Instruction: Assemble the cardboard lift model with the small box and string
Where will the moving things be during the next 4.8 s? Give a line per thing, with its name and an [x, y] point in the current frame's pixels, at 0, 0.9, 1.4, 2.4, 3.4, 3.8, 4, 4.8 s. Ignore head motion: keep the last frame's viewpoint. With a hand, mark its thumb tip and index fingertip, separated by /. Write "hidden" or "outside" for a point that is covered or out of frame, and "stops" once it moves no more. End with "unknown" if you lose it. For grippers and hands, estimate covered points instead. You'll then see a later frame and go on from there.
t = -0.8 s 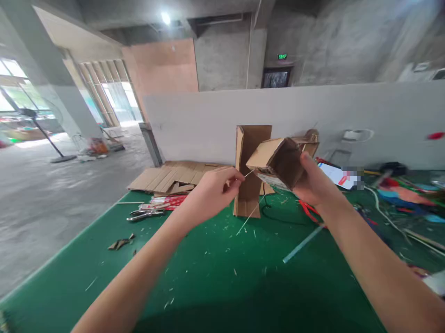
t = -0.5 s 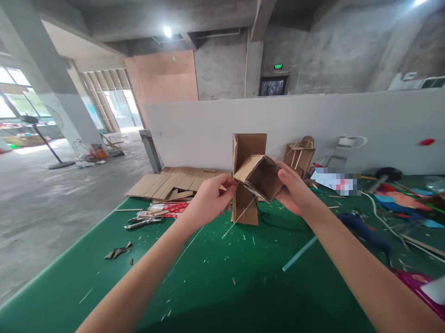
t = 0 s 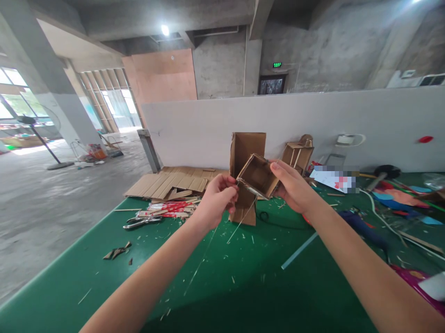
small open cardboard box: [259, 176] [262, 179] [261, 179] [260, 180] [261, 182] [264, 183] [275, 179] [261, 178]
thin pale string: [222, 209] [227, 218] [227, 219] [228, 220] [234, 207] [246, 194] [252, 188] [266, 163]
left hand: [237, 192]/[235, 184] [243, 188]/[234, 185] [242, 189]/[232, 184] [243, 189]/[232, 186] [242, 189]/[242, 203] unknown
right hand: [270, 163]/[260, 163] [269, 164]/[260, 168] [268, 164]/[261, 168] [267, 166]/[260, 167] [269, 171]/[261, 167] [272, 177]/[263, 166] [284, 173]/[274, 161] [264, 174]/[264, 155]

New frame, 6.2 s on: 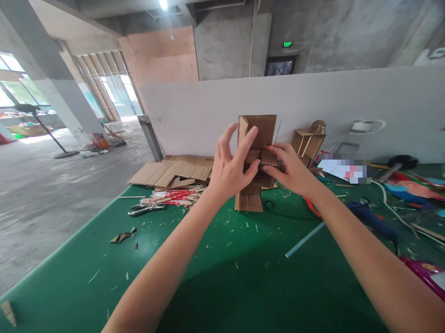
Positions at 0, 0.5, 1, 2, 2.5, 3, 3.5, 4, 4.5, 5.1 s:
left hand: [255, 162]/[258, 131] [248, 168]/[265, 157] [249, 165]/[256, 163] [252, 167]/[257, 161] [246, 164]/[262, 146] [245, 127]/[235, 98] [277, 120]/[278, 117] [282, 121]/[271, 125] [292, 126]/[275, 133] [275, 119]/[269, 120]

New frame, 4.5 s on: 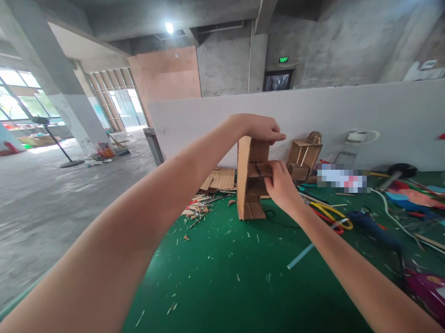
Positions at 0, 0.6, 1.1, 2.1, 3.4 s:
left hand: [287, 140]/[272, 146] [271, 135]/[266, 134] [267, 141]/[266, 135] [253, 137]/[262, 135] [264, 140]/[255, 109]

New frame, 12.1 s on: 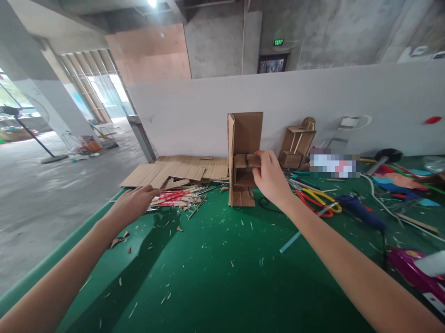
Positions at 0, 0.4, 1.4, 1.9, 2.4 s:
left hand: [155, 199]/[161, 198] [196, 151]/[202, 141] [235, 161]/[228, 138] [193, 164]/[191, 162] unknown

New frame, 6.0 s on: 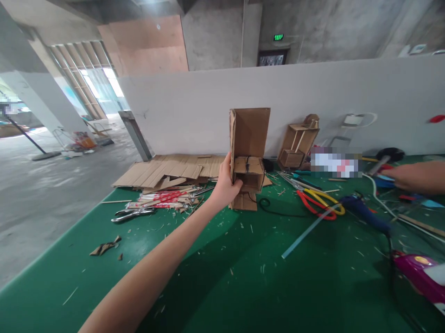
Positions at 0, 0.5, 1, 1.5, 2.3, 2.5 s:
long thin bamboo stick: hidden [379, 158] [403, 86] [288, 130] [317, 126] [344, 111]
right hand: [393, 185]/[385, 183] [377, 164]/[387, 163] [419, 44]/[409, 31] [287, 123]/[292, 117] [315, 119]/[308, 133] [324, 109]/[314, 125]

